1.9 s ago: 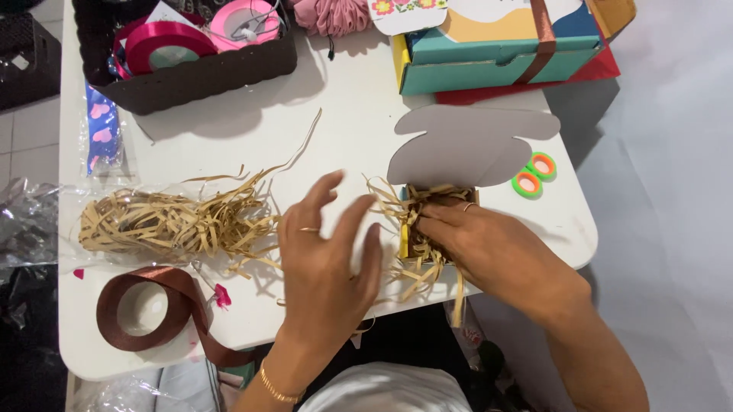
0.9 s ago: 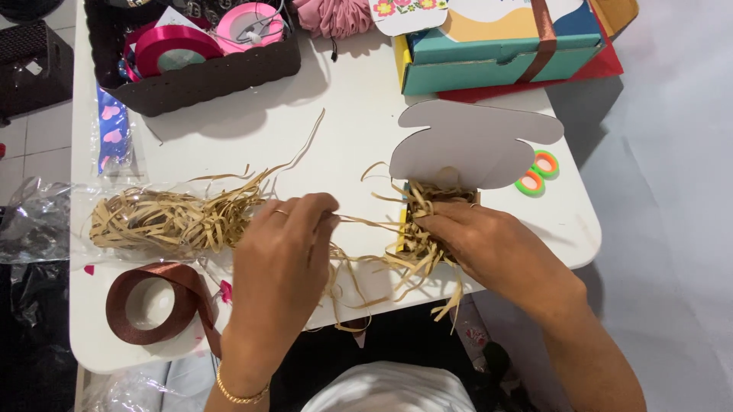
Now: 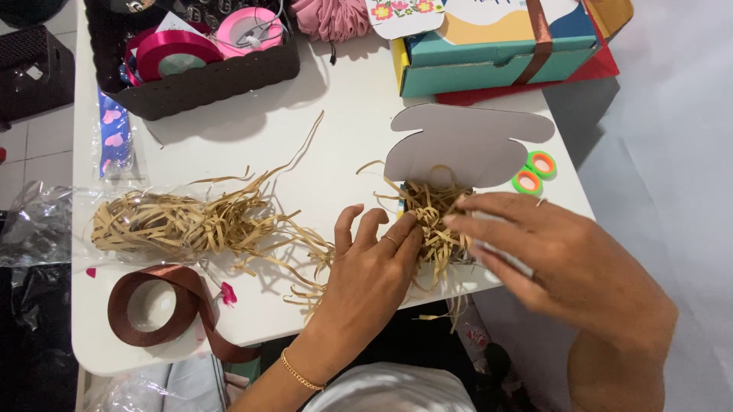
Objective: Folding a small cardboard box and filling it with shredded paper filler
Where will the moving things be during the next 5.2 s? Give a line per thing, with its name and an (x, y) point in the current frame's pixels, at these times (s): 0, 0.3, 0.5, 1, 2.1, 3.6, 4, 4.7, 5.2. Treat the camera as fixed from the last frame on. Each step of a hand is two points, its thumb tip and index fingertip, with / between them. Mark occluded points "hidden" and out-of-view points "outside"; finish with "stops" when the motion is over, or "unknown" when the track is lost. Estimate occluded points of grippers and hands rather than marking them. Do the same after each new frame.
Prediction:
small cardboard box with hinged lid: (440, 201) (440, 201) (440, 202) (440, 202) (426, 205) (421, 203) (423, 205) (419, 199) (418, 200)
wad of tan shredded paper filler: (438, 223) (435, 229) (433, 229) (431, 228) (431, 234) (430, 225) (429, 227) (425, 225) (418, 225)
left hand: (415, 242)/(415, 235) (412, 241)/(413, 237) (410, 237)/(415, 226) (403, 205)/(391, 183) (419, 237)/(411, 233) (423, 273)/(434, 228) (425, 261)/(430, 233) (399, 271)/(418, 237) (393, 265)/(415, 212)
right hand: (478, 249)/(447, 222) (442, 227)/(409, 196) (442, 239)/(412, 205) (444, 235)/(416, 212) (453, 234)/(432, 216) (503, 274)/(489, 220) (451, 251)/(446, 247) (484, 262)/(457, 241) (421, 245)/(429, 244)

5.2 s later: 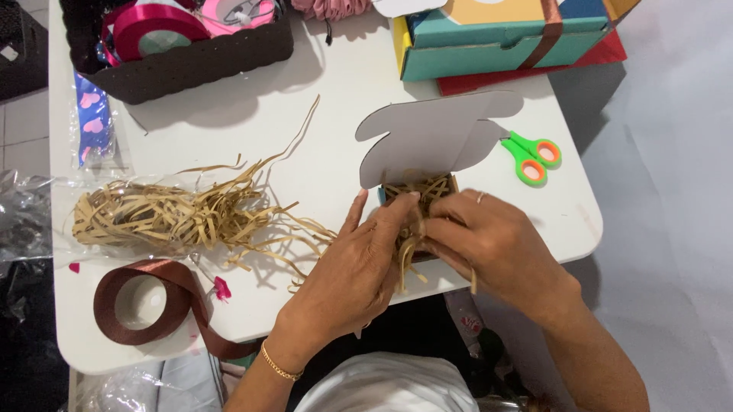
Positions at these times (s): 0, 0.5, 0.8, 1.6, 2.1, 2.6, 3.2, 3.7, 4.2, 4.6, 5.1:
loose tan paper strands: (307, 256) (307, 256) (307, 256) (309, 258) (327, 252) (333, 252) (333, 251) (315, 267) (287, 261) stops
left hand: (394, 257)/(417, 201) (398, 249)/(412, 241) (401, 247)/(400, 217) (403, 254)/(393, 255) (362, 269)/(358, 255) (335, 285)/(336, 260) (351, 258)/(347, 254) (280, 266)/(281, 264) (389, 229)/(388, 195) (411, 223)/(403, 221) (411, 229)/(401, 220)
right hand: (422, 236)/(431, 235) (436, 244)/(419, 224) (413, 248)/(403, 213) (418, 275)/(394, 235) (438, 234)/(425, 223) (444, 227)/(434, 215) (417, 251)/(432, 240) (441, 241)/(432, 245) (448, 245)/(423, 235) (473, 208)/(456, 195) (437, 204)/(409, 183)

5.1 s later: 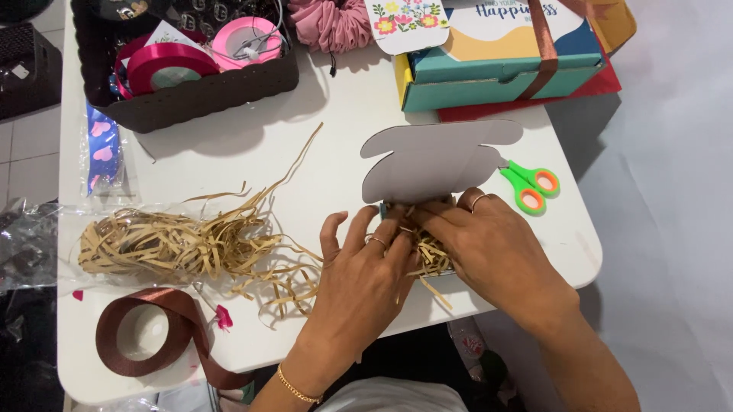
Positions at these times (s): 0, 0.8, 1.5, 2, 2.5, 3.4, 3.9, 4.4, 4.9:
left hand: (413, 259)/(403, 249) (413, 254)/(400, 255) (426, 263)/(401, 253) (420, 260)/(402, 251) (400, 259)/(395, 256) (404, 259)/(409, 243) (439, 295)/(422, 267) (434, 294)/(420, 271) (431, 295)/(419, 274)
right hand: (438, 233)/(411, 212) (455, 264)/(443, 249) (426, 257)/(442, 252) (472, 281)/(468, 271) (421, 252)/(423, 254) (427, 263)/(445, 254) (480, 247)/(444, 228) (461, 233)/(426, 220) (446, 238)/(404, 225)

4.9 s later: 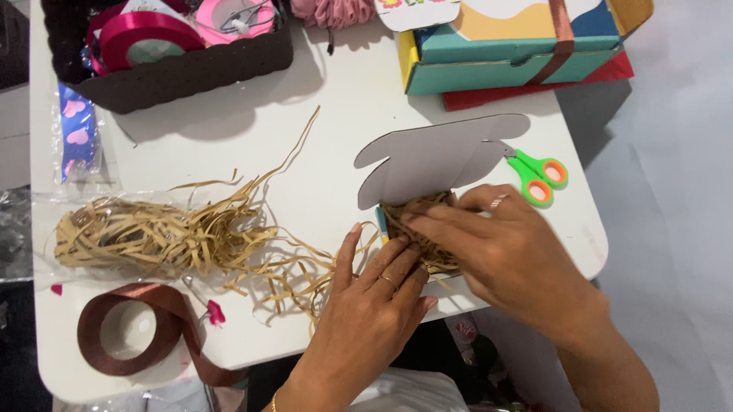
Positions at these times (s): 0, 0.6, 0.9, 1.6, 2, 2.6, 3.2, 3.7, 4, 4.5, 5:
wad of tan shredded paper filler: (423, 233) (425, 231) (423, 233) (426, 233) (421, 232) (423, 232) (428, 231) (428, 234) (432, 230) (430, 228) (436, 227)
left hand: (435, 291)/(422, 269) (413, 294)/(418, 279) (417, 277)/(423, 268) (406, 295)/(406, 285) (401, 286)/(402, 272) (418, 286)/(413, 271) (404, 279)/(401, 260) (385, 259)/(389, 244) (415, 264)/(413, 253) (456, 288)/(458, 267) (455, 268)/(455, 269)
right hand: (453, 232)/(408, 218) (444, 268)/(434, 223) (437, 249)/(442, 228) (466, 248)/(433, 238) (419, 255)/(406, 253) (427, 240)/(394, 213) (518, 223)/(513, 203) (480, 258)/(470, 245) (491, 244)/(472, 237) (496, 261)/(484, 248) (499, 244)/(481, 256)

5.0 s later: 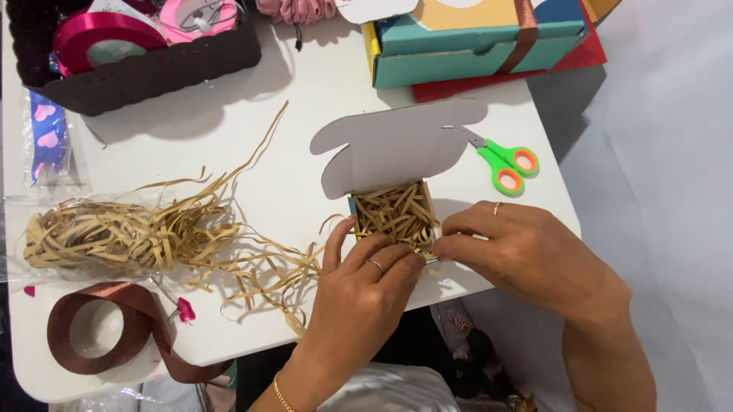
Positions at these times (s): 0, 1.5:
left hand: (417, 260)/(417, 261) (405, 271)/(412, 265)
right hand: (461, 235)/(442, 247) (458, 285)/(427, 264)

